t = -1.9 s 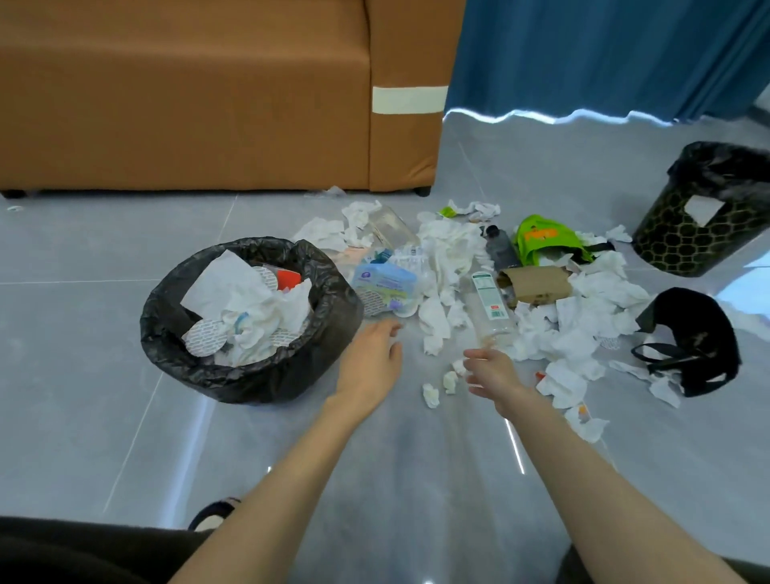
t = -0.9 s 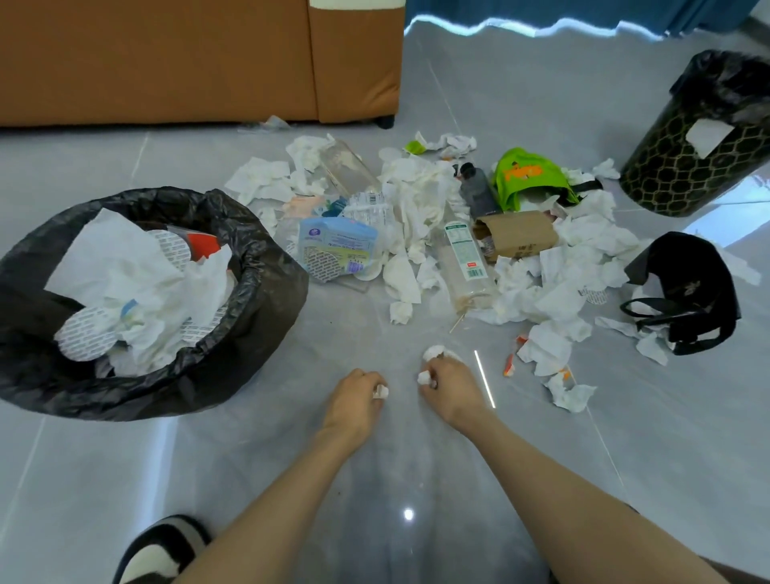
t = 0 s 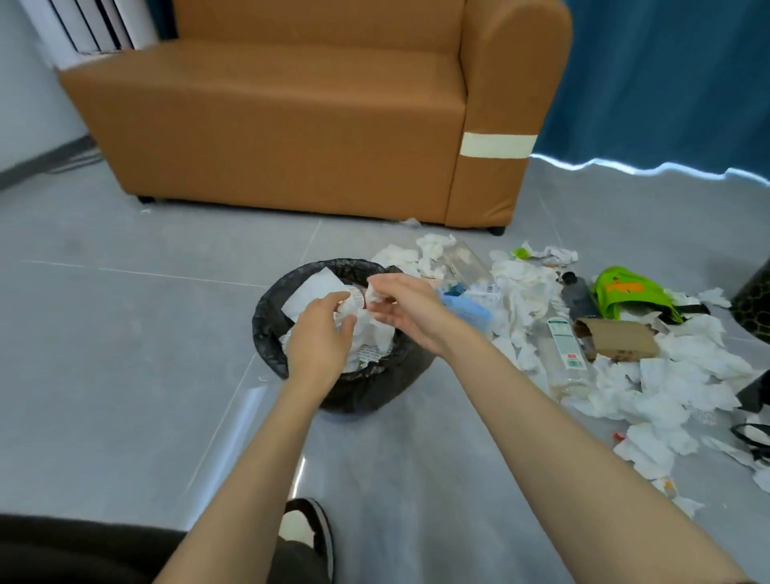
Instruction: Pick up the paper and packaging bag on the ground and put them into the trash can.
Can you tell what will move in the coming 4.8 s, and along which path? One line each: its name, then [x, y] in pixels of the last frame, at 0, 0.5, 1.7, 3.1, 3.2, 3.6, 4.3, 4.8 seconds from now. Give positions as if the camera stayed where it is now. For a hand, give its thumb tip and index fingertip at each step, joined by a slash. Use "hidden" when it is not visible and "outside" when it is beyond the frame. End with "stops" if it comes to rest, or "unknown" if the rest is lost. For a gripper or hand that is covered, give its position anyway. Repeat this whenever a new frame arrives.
tissue bunch with orange and red wrappers: [665, 484] [665, 484] [623, 457] [482, 528] [484, 523] [523, 396] [354, 314] [333, 302]
small white tissue scrap: hidden hidden [531, 425] [457, 533] [459, 536] [478, 410] hidden hidden
left hand: [350, 313]/[345, 289] [402, 324]/[400, 292] [532, 430]/[533, 407] [459, 533]/[460, 518] [460, 533]/[459, 522] [481, 418]/[475, 403] [323, 323]/[310, 296] [397, 338]/[408, 315]
right hand: [370, 281]/[368, 283] [450, 314]/[442, 306] [584, 444]/[592, 430] [499, 534]/[490, 506] [502, 526]/[497, 511] [516, 398]/[517, 391] [358, 297]/[369, 278] [460, 353]/[458, 345]

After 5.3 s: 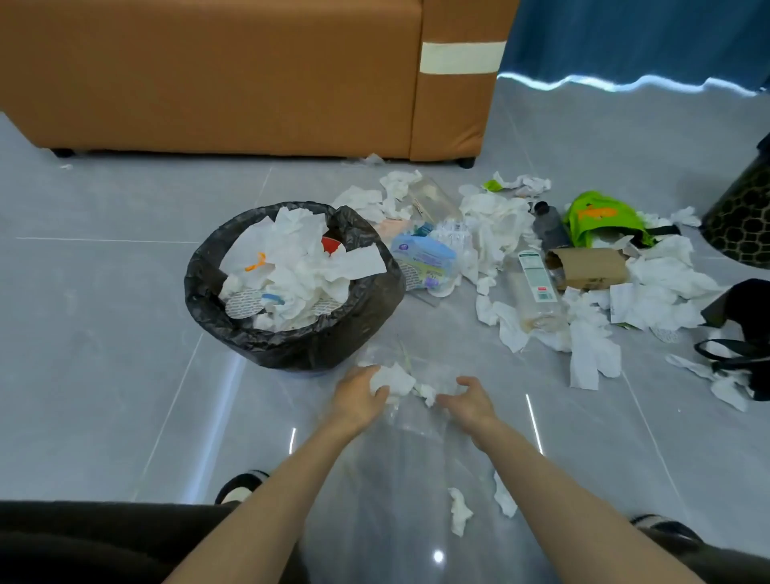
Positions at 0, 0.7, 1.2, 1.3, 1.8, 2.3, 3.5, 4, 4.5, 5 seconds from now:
clear plastic bag with tissue: [407, 388] [422, 396] [461, 316] [445, 293] [282, 258] [295, 285] hidden hidden hidden hidden
narrow twisted tissue scrap: [458, 512] [458, 512] [458, 512] [458, 512] [458, 512] [458, 512] [458, 512] [458, 512] [455, 533] [464, 435]
crumpled white tissue scrap: [504, 495] [504, 495] [504, 495] [504, 495] [504, 495] [504, 495] [512, 494] [485, 493] [461, 529] [467, 442]
round white cotton pad: hidden hidden [406, 401] [406, 401] [406, 401] [406, 401] [414, 399] [417, 420] [399, 427] [401, 344]
left hand: [385, 385]/[376, 363] [401, 394]/[381, 362] [431, 320]/[414, 288] [416, 294]/[395, 260] [254, 260]/[219, 220] [275, 302]/[277, 308] [413, 412]/[415, 381] [416, 431]/[415, 393] [390, 423]/[392, 408] [393, 344]/[392, 325]
right hand: [431, 399]/[453, 383] [443, 398]/[466, 369] [487, 311]/[512, 270] [477, 284]/[502, 242] [295, 252]/[311, 198] [320, 283]/[324, 261] [488, 487]/[490, 445] [475, 516]/[458, 465] [458, 555]/[430, 497] [450, 442]/[448, 431]

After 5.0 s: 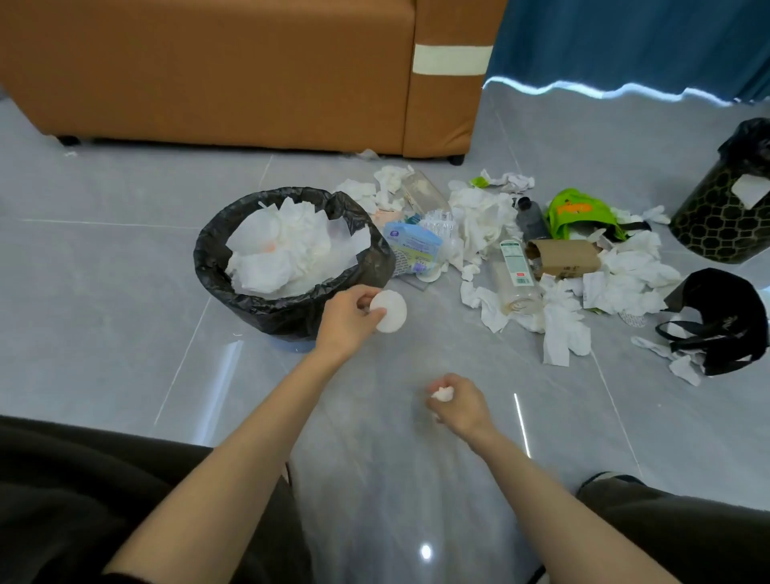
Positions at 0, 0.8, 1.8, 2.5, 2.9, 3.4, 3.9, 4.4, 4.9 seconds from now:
large white tissue bunch: [486, 306] [486, 306] [486, 306] [486, 306] [486, 306] [493, 310] [472, 350] [427, 411] [424, 429]
left hand: [380, 309]/[380, 294] [291, 242]/[279, 215] [326, 293]/[320, 259] [383, 207]/[383, 181] [466, 245]/[468, 225] [491, 315]/[494, 296] [463, 354]/[467, 358] [403, 427]/[409, 414] [384, 437]/[391, 431]
right hand: [430, 401]/[429, 392] [359, 239]/[363, 213] [341, 261]/[365, 226] [459, 283]/[465, 266] [528, 319]/[541, 299] [530, 322]/[548, 301] [481, 359]/[485, 344] [458, 416]/[450, 405] [462, 391]/[456, 388]

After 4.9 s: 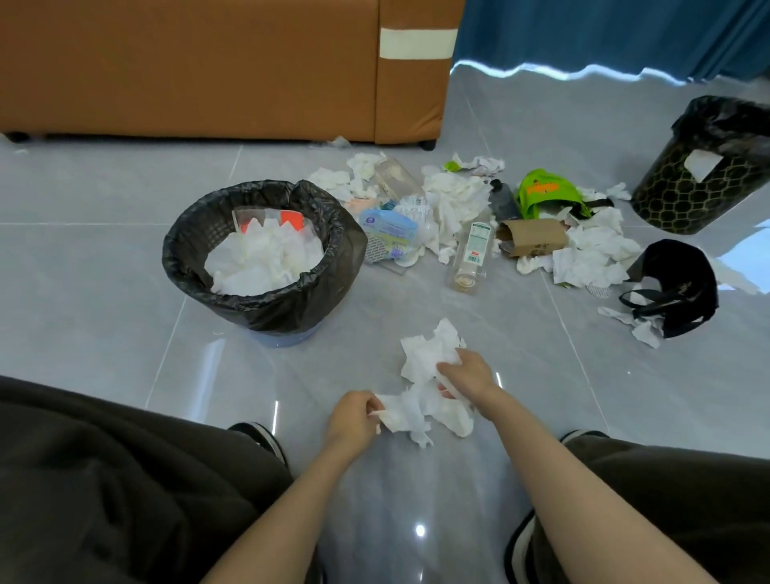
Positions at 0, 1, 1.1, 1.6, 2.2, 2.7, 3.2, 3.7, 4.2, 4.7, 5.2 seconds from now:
large white tissue bunch: [409, 407] [250, 242] [250, 242] [250, 242] [250, 242] [250, 242] hidden hidden hidden hidden hidden
long white tissue piece: [455, 417] [455, 417] [455, 417] [455, 417] [441, 427] [446, 351] [307, 223] hidden hidden hidden hidden
small crumpled white tissue: hidden [400, 405] [400, 405] [400, 405] [405, 430] [382, 349] [265, 226] hidden hidden hidden hidden
round white cotton pad: hidden hidden hidden hidden [402, 414] [402, 414] [402, 414] [402, 414] [402, 414] [404, 424] [394, 319]
thin cotton swab: hidden hidden hidden hidden hidden [381, 418] [381, 418] [381, 418] [381, 418] [383, 428] [369, 330]
left hand: [371, 417]/[377, 412] [242, 258]/[240, 232] [260, 256]/[260, 233] [392, 357]/[400, 336] [401, 435]/[406, 412] [391, 360]/[387, 342] [276, 235]/[259, 204] [323, 271]/[323, 242] [369, 412]/[381, 386] [371, 412]/[371, 407] [360, 337]/[361, 337]
right hand: [443, 368]/[438, 366] [305, 232]/[304, 217] [333, 244]/[329, 231] [447, 372]/[442, 362] [447, 430]/[442, 415] [445, 356]/[448, 345] [311, 225]/[312, 206] [383, 296]/[382, 287] [406, 429]/[407, 395] [399, 432]/[412, 399] [407, 322]/[414, 318]

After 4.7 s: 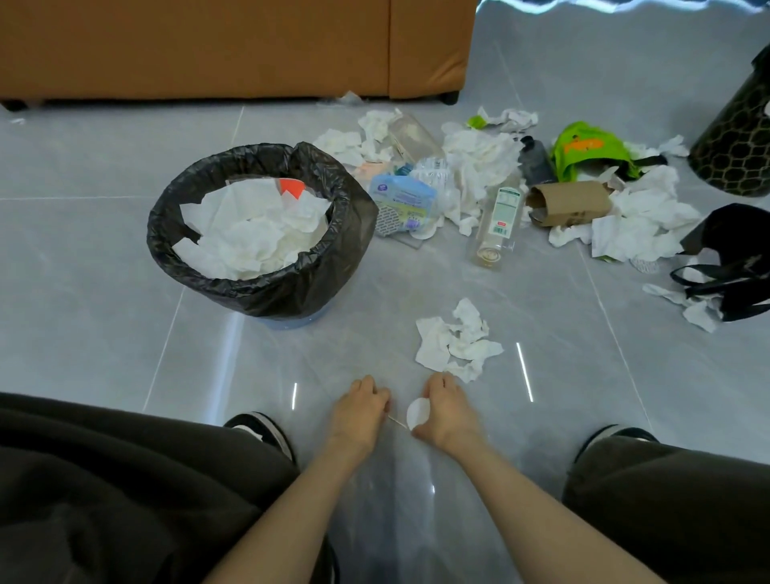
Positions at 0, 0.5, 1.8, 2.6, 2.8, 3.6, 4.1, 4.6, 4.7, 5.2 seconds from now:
round white cotton pad: [419, 413] [408, 303] hidden hidden hidden hidden hidden hidden hidden hidden
thin cotton swab: [396, 420] [379, 317] hidden hidden hidden hidden hidden hidden hidden hidden
white tissue piece: [433, 343] [433, 343] [433, 343] [382, 362] [366, 382] hidden hidden hidden hidden hidden
crumpled white tissue: [475, 356] hidden [466, 355] [461, 366] [457, 321] [309, 180] hidden hidden hidden hidden
small white tissue piece: [469, 318] [469, 318] [469, 318] [469, 318] [469, 318] [469, 318] [469, 318] [469, 318] [465, 307] [451, 362]
left hand: [383, 403]/[384, 396] [370, 324]/[370, 325] [429, 358]/[430, 329] [406, 366]/[404, 335] [380, 379]/[382, 362] [266, 186]/[269, 178] [359, 240]/[372, 223] [430, 335]/[434, 318] [428, 340]/[434, 323] [435, 382]/[431, 347]
right hand: [413, 425]/[428, 388] [422, 307]/[430, 303] [466, 372]/[473, 336] [465, 363]/[459, 363] [451, 337]/[453, 337] [298, 156]/[328, 152] [438, 261]/[435, 248] [468, 342]/[457, 312] [465, 342]/[452, 312] [456, 379]/[457, 369]

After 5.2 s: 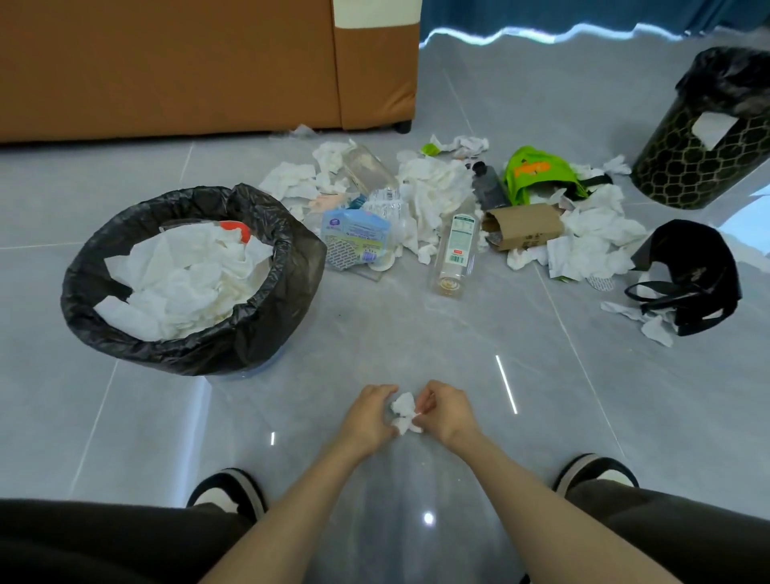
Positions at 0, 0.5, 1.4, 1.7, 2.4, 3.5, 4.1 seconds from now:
trash can with black liner: [192, 281] [192, 281] [196, 278] [183, 247] [172, 174] [156, 160] [172, 166]
small white tissue piece: [405, 413] [296, 285] hidden hidden hidden hidden hidden
blue wipes packaging bag: [356, 235] [356, 235] [356, 235] [356, 235] [332, 221] [125, 26] [125, 26]
round patterned pad: [340, 255] [340, 255] [340, 255] [340, 255] [340, 255] [340, 255] [361, 321]
left hand: [399, 426]/[394, 387] [310, 286]/[316, 274] [249, 309]/[252, 280] [224, 281]/[236, 261] [237, 195]/[226, 158] [207, 178]/[208, 169] [207, 192]/[222, 169]
right hand: [421, 421]/[420, 411] [337, 279]/[334, 264] [313, 230]/[308, 212] [327, 194]/[319, 180] [352, 230]/[351, 238] [253, 135]/[239, 133] [353, 317]/[347, 285]

